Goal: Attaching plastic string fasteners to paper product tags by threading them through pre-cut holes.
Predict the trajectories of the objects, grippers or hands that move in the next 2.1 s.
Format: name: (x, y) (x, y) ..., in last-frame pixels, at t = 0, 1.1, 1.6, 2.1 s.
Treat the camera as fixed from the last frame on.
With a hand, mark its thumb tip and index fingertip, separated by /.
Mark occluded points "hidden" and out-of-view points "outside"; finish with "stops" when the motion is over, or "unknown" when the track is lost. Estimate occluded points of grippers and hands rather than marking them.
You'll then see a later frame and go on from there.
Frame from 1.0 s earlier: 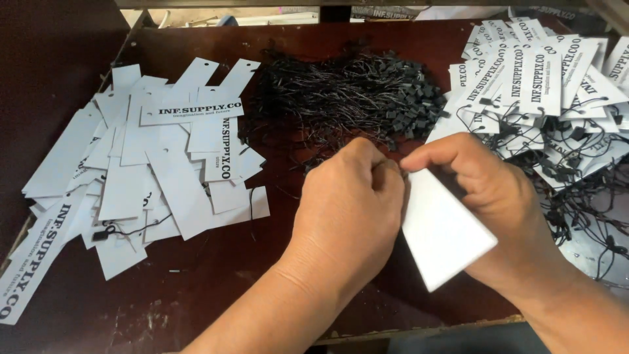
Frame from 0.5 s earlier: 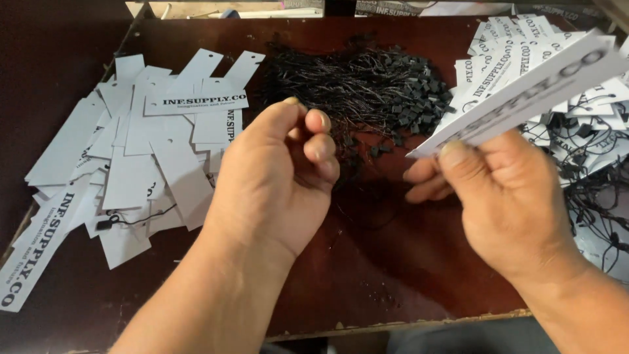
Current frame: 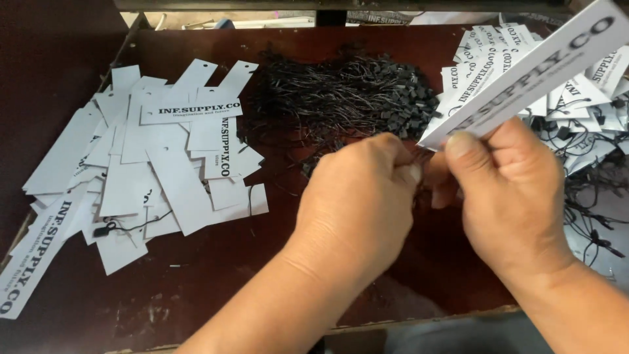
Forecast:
white printed paper tag: (526, 76) (538, 68) (567, 50) (524, 62)
black string fastener: (421, 165) (497, 127) (536, 136) hidden
left hand: (407, 171)/(409, 188) (337, 197)/(330, 213) (356, 199)/(341, 220) (356, 194)/(343, 211)
right hand: (449, 135)/(441, 144) (514, 113)/(513, 129) (563, 102)/(585, 95) unknown

